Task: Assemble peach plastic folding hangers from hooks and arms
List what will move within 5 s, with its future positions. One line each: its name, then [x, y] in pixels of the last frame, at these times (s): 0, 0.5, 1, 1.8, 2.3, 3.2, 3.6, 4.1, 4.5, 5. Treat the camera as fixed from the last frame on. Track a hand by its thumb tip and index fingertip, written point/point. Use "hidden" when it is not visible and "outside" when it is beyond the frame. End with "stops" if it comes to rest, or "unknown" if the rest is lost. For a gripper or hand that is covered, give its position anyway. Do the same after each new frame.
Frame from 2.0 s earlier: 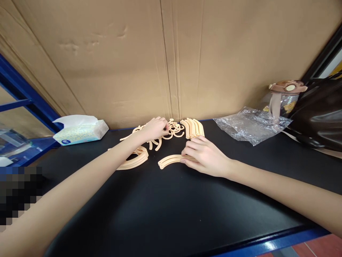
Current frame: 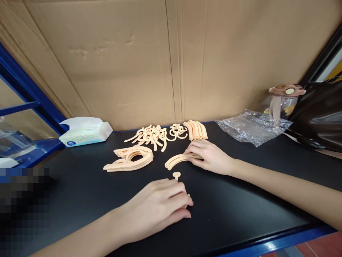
left hand: [191, 213]/[192, 208] [186, 200]/[188, 199] [181, 184]/[185, 185] [152, 134]/[141, 138] [148, 134]/[146, 135] [173, 129]/[169, 135] [163, 148]/[159, 135] [160, 142]/[159, 133] [163, 145]/[159, 134] [162, 144]/[160, 137]

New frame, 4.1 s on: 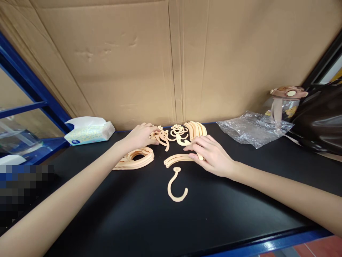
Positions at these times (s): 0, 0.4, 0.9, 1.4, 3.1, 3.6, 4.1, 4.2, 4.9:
peach hanger piece with notched head: [188, 144] [188, 144] [188, 144] [188, 143] [200, 142] [199, 141] [199, 143] [200, 145] [189, 166]
peach hanger piece with notched head: [167, 142] [167, 142] [167, 142] [167, 142] [164, 140] [162, 133] [184, 140] [185, 145] [186, 164]
left hand: [161, 142]/[160, 133] [163, 145]/[160, 134] [162, 144]/[161, 137] [153, 133]/[155, 131] [157, 140]/[165, 140] [160, 139]/[166, 137] [184, 135]/[183, 131] [184, 140]/[182, 138] [187, 170]/[187, 164]
right hand: [190, 155]/[186, 152] [190, 155]/[186, 152] [190, 156]/[186, 152] [189, 156]/[185, 150] [198, 138]/[194, 141] [195, 141]/[195, 146] [195, 145]/[189, 145] [196, 146]/[190, 149] [183, 176]/[188, 167]

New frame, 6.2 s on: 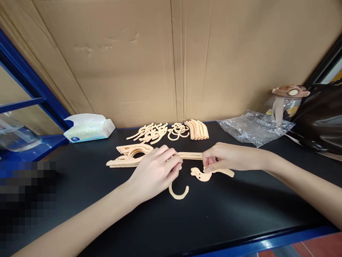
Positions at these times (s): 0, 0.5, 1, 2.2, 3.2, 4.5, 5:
peach plastic hanger hook: [173, 188] [173, 188] [174, 184] [179, 175] [185, 167] [200, 140] [199, 148]
left hand: [179, 164]/[179, 166] [178, 162]/[177, 166] [177, 177]/[165, 180] [178, 172]/[174, 178] [180, 151]/[178, 161] [174, 163]/[168, 164] [170, 163]/[166, 163]
right hand: [206, 173]/[211, 175] [205, 172]/[210, 172] [202, 148]/[206, 149] [191, 166]/[192, 164] [191, 189]/[179, 163] [199, 140]/[202, 146] [197, 149]/[199, 154]

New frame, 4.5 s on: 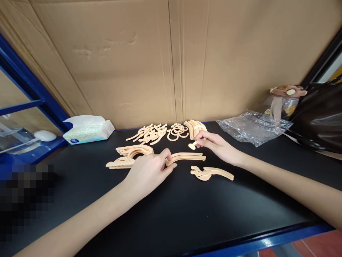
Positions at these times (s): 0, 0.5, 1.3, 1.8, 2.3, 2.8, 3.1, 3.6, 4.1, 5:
peach plastic hanger hook: [198, 140] [198, 147] [196, 152] [204, 127] [195, 141] [196, 144] [196, 144] [196, 145] [195, 145] [193, 147]
curved peach hanger arm: [184, 158] [184, 158] [188, 162] [187, 156] [178, 174] [172, 180] [162, 183] [160, 189] [174, 169] [183, 169]
left hand: [173, 163]/[167, 164] [169, 163]/[165, 163] [170, 163]/[166, 165] [168, 146]/[165, 150] [174, 145]/[172, 151] [174, 147]/[173, 153] [176, 150]/[176, 157] [179, 157]/[182, 165] [180, 168]/[171, 179] [189, 173]/[180, 179]
right hand: [198, 140]/[200, 146] [196, 149]/[198, 154] [195, 152]/[196, 157] [203, 132]/[202, 139] [195, 143]/[195, 149] [190, 151]/[193, 153] [191, 150]/[193, 154] [191, 152]/[194, 156] [191, 153]/[190, 156] [194, 154]/[196, 159]

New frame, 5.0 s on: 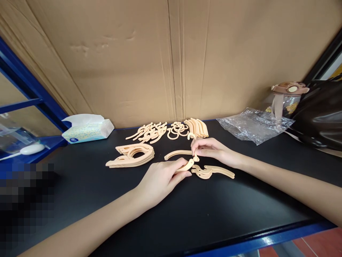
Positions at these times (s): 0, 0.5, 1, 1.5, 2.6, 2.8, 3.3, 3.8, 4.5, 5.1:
peach plastic hanger hook: [194, 146] [193, 147] [193, 147] [193, 146] [196, 145] [196, 145] [197, 148] [182, 150] [174, 142] [171, 139]
curved peach hanger arm: [183, 168] [184, 169] [184, 169] [183, 168] [184, 165] [184, 165] [185, 168] [178, 181] [161, 186] [160, 184]
curved peach hanger arm: [182, 152] [182, 152] [182, 152] [182, 152] [182, 152] [182, 152] [182, 152] [182, 152] [193, 154] [189, 156]
left hand: [189, 172]/[180, 177] [189, 173]/[181, 177] [187, 171]/[181, 175] [186, 170]/[180, 175] [185, 167]/[182, 173] [185, 168]/[181, 175] [186, 171]/[181, 176] [191, 171]/[189, 178] [180, 159]/[185, 154] [177, 149]/[182, 154]
right hand: [195, 152]/[196, 158] [194, 155]/[195, 160] [194, 156]/[191, 159] [192, 154]/[192, 157] [191, 153]/[191, 157] [191, 154]/[192, 159] [190, 159]/[193, 163] [190, 158]/[184, 152] [201, 146]/[192, 148] [190, 156]/[194, 158]

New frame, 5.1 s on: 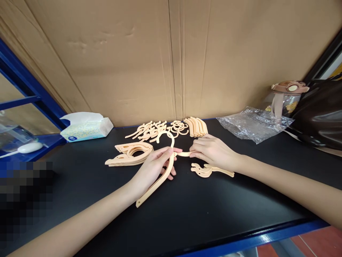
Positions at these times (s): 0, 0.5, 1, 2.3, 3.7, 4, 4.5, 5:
peach plastic hanger hook: [171, 138] [173, 141] [178, 143] [180, 144] [190, 149] [189, 148] [188, 148] [186, 148]
curved peach hanger arm: [160, 183] [161, 184] [162, 184] [161, 188] [138, 176] [139, 174] stops
curved peach hanger arm: [189, 154] [192, 154] [191, 158] [192, 167] [198, 162] [197, 156] [192, 146] [190, 149]
left hand: [177, 148]/[182, 152] [179, 151]/[182, 152] [181, 153]/[185, 154] [182, 158]/[186, 163] [187, 170]/[175, 178] [187, 167]/[176, 176] stops
right hand: [190, 154]/[194, 156] [190, 158]/[195, 159] [191, 163]/[192, 158] [192, 169]/[203, 169] [190, 172]/[199, 162] [189, 168]/[197, 155] [189, 163]/[196, 150] [189, 167]/[185, 154]

